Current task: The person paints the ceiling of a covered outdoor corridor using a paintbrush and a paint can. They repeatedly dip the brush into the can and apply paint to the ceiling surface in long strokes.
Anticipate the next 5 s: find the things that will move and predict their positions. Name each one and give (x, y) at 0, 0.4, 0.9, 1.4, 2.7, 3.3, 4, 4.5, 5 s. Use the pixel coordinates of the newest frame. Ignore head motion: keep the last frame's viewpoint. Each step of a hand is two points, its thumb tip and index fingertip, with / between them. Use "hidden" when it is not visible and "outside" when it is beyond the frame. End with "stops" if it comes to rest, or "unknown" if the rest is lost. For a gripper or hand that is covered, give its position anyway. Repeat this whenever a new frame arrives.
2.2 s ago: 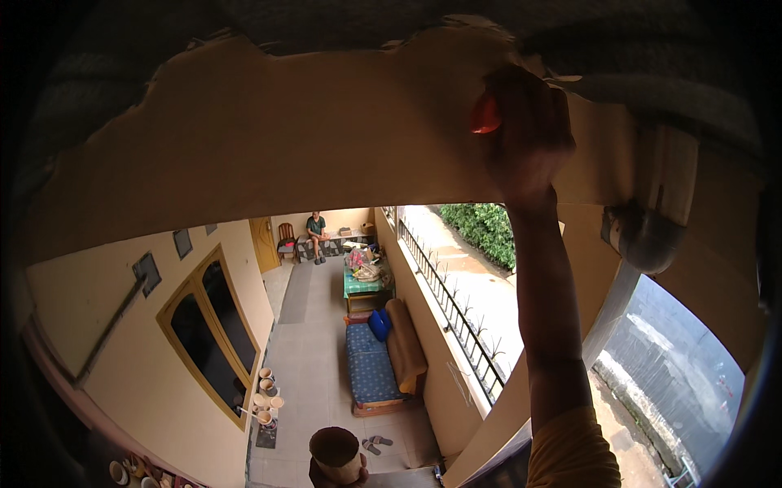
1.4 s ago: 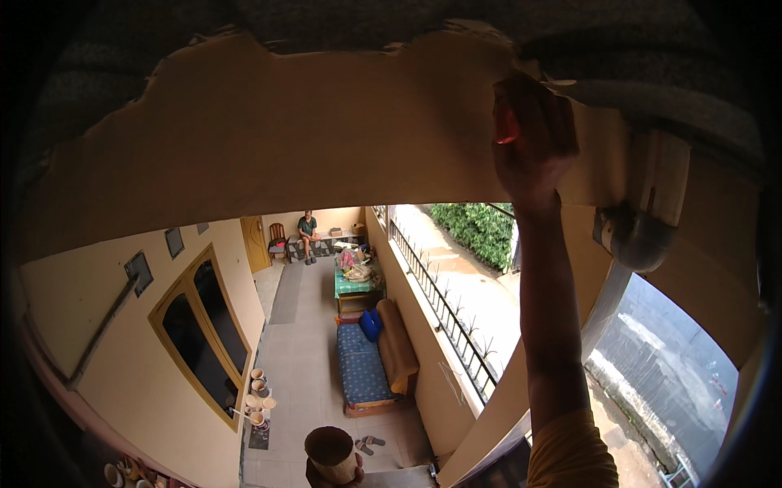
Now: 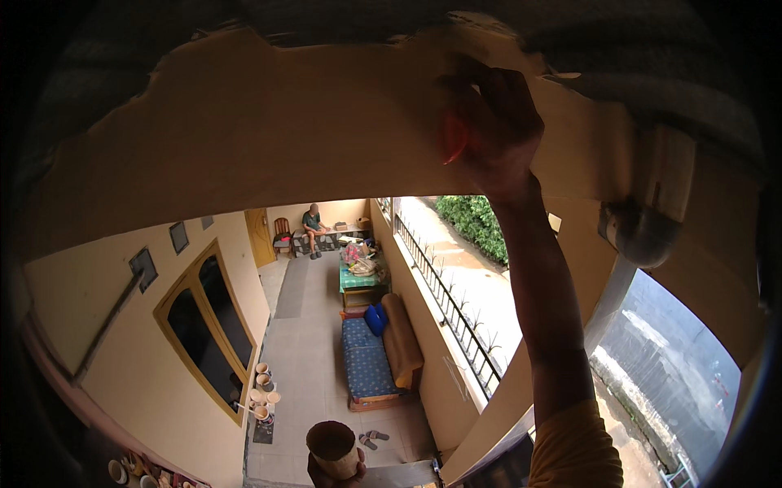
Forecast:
paintbrush with red-tipped handle: (462, 98) (515, 115) (472, 162) (519, 171) (620, 139) (565, 126) (477, 194) (495, 126) (494, 88)
left hand: (344, 460)/(345, 442) (350, 462)/(346, 445) (349, 464)/(345, 447) (351, 465)/(347, 448) (329, 453)/(347, 445) (319, 451)/(341, 444) (318, 455)/(342, 447) (313, 455)/(336, 446) (312, 453)/(336, 444)
right hand: (443, 121)/(441, 97) (495, 132)/(492, 117) (472, 175)/(467, 159) (522, 170)/(523, 161) (614, 136)/(607, 128) (560, 125)/(563, 119) (482, 187)/(482, 180) (480, 127)/(475, 123) (477, 97)/(470, 87)

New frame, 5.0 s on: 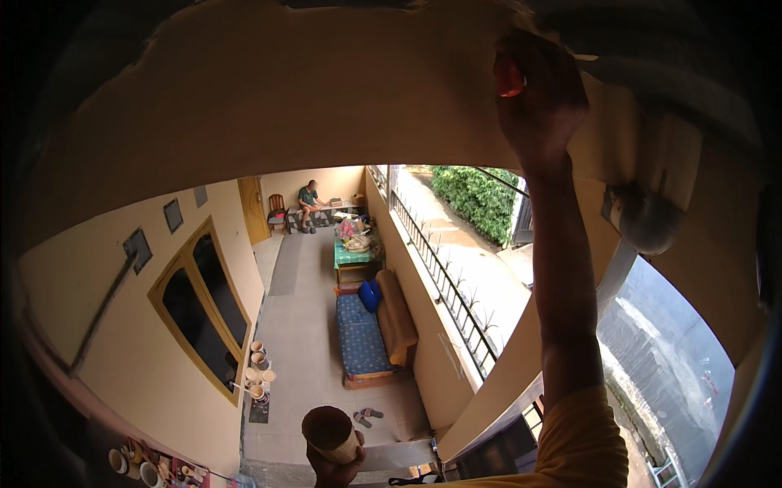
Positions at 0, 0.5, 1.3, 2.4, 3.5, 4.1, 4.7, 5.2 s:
paintbrush with red-tipped handle: (511, 61) (401, 84) (248, 123) (242, 104) (478, 157) (357, 199) (581, 109) (151, 278)
small paint can: (330, 433) (332, 436) (327, 442) (307, 447) (320, 449) (311, 445) (317, 444) (320, 449)
left hand: (310, 435)/(335, 425) (313, 434)/(337, 425) (301, 441)/(326, 430) (285, 445)/(303, 433) (300, 441)/(327, 433) stops
right hand: (492, 69)/(487, 58) (399, 105)/(390, 91) (259, 119)/(234, 108) (244, 139)/(232, 114) (486, 162)/(493, 149) (363, 181)/(365, 161) (563, 111)/(572, 104) (152, 274)/(136, 255)

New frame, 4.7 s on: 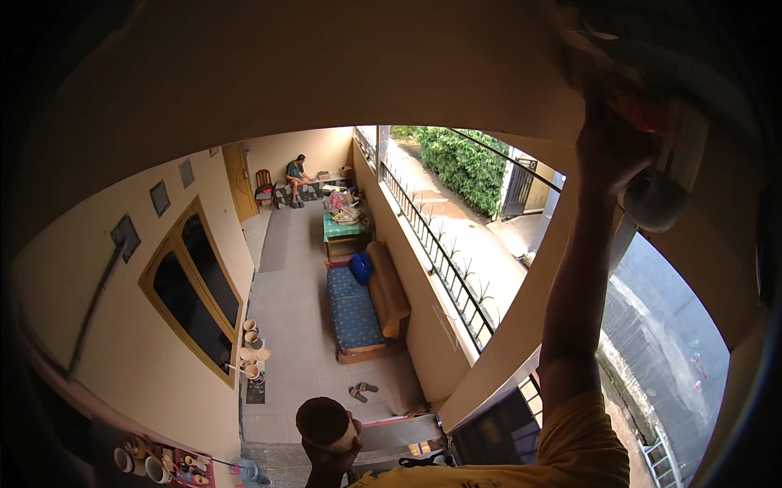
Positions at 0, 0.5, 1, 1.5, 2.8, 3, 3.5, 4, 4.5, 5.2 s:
paintbrush with red-tipped handle: (608, 88) (145, 260) (570, 181) (537, 358) (545, 391) (548, 396) (546, 393) (537, 382) (551, 365) (518, 367)
small paint can: (325, 425) (328, 429) (316, 429) (332, 419) (402, 392) (405, 397) (419, 413) (409, 399) (424, 395) (434, 398)
left hand: (308, 422)/(335, 411) (305, 425)/(329, 412) (301, 429)/(326, 416) (327, 416)/(354, 409) (402, 393)/(425, 389) (408, 393)/(428, 390) (403, 393)/(429, 394) (397, 386)/(419, 383) (405, 377)/(431, 376) (403, 381)/(433, 376)
right hand: (590, 87)/(600, 82) (146, 254)/(127, 233) (563, 178)/(576, 176) (544, 359)/(540, 358) (559, 390)/(553, 391) (562, 396)/(556, 396) (559, 394)/(553, 396) (554, 384)/(546, 381) (570, 364)/(569, 362) (540, 365)/(547, 349)

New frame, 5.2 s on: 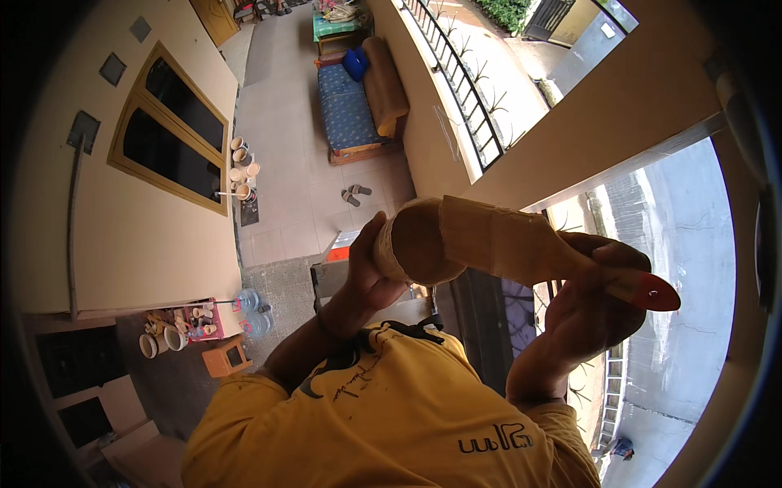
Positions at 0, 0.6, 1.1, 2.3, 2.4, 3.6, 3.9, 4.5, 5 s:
paintbrush with red-tipped handle: (556, 256) (485, 266) (484, 266) (519, 251) (506, 247) (535, 225) (677, 185) hidden hidden
small paint can: (418, 243) (419, 253) (417, 253) (414, 247) (405, 245) (424, 222) (412, 223) (357, 230) (356, 223)
left hand: (376, 213)/(419, 210) (361, 219)/(412, 216) (361, 218)/(408, 215) (368, 219)/(407, 213) (364, 219)/(408, 212) (399, 200)/(435, 202) (395, 213)/(422, 209) (378, 251)/(389, 234) (375, 245)/(378, 229)
right hand: (593, 274)/(607, 246) (465, 270)/(493, 247) (463, 264)/(485, 246) (544, 256)/(557, 238) (520, 249)/(532, 236) (570, 230)/(551, 227) (689, 232)/(676, 201) unknown

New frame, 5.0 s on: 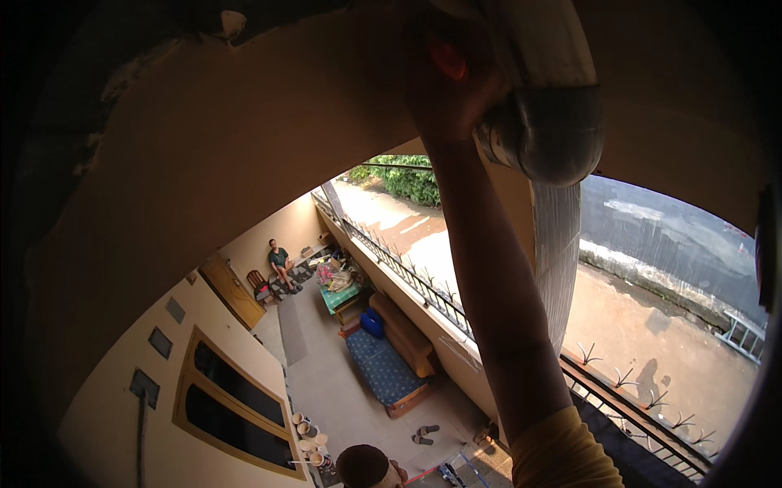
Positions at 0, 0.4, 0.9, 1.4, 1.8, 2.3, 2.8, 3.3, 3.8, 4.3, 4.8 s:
paintbrush with red-tipped handle: (440, 46) (431, 42) (442, 44) (441, 72) (438, 65) (451, 53) (448, 49) (443, 51) (446, 55) (424, 60) (338, 104)
right hand: (412, 32)/(423, 18) (408, 15)/(414, 2) (406, 12)/outside (409, 61)/(418, 51) (398, 59)/(405, 39) (421, 34)/(426, 7) (411, 34)/(407, 13) (404, 39)/(409, 19) (413, 45)/(419, 26) (387, 64)/(396, 47) (320, 98)/(323, 82)

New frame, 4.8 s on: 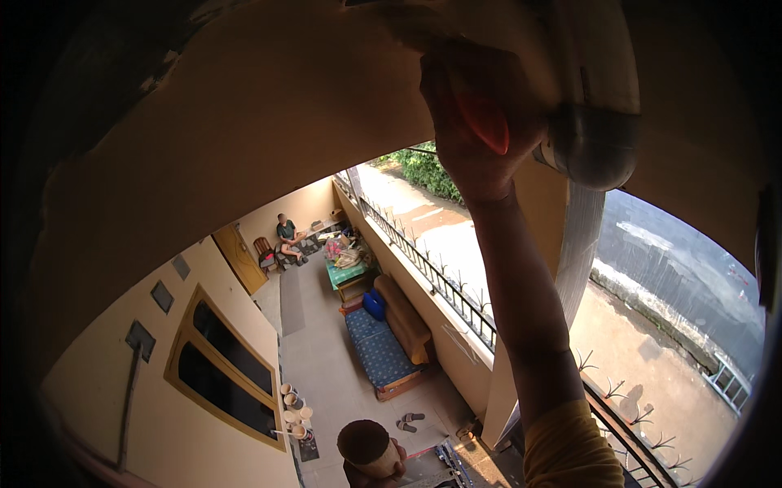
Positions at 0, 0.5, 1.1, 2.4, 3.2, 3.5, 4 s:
paintbrush with red-tipped handle: (452, 76) (396, 69) (479, 94) (359, 108) (536, 54) (539, 51) (534, 34)
left hand: (390, 458)/(388, 442) (348, 445)/(373, 440) (379, 454)/(385, 438) (378, 455)/(383, 439) (377, 456)/(388, 441) (358, 451)/(378, 441) (357, 447)/(377, 438)
right hand: (434, 66)/(447, 54) (382, 66)/(390, 66) (451, 80)/(466, 70) (349, 110)/(348, 85) (516, 58)/(527, 48) (516, 51)/(529, 44) (513, 27)/(526, 22)

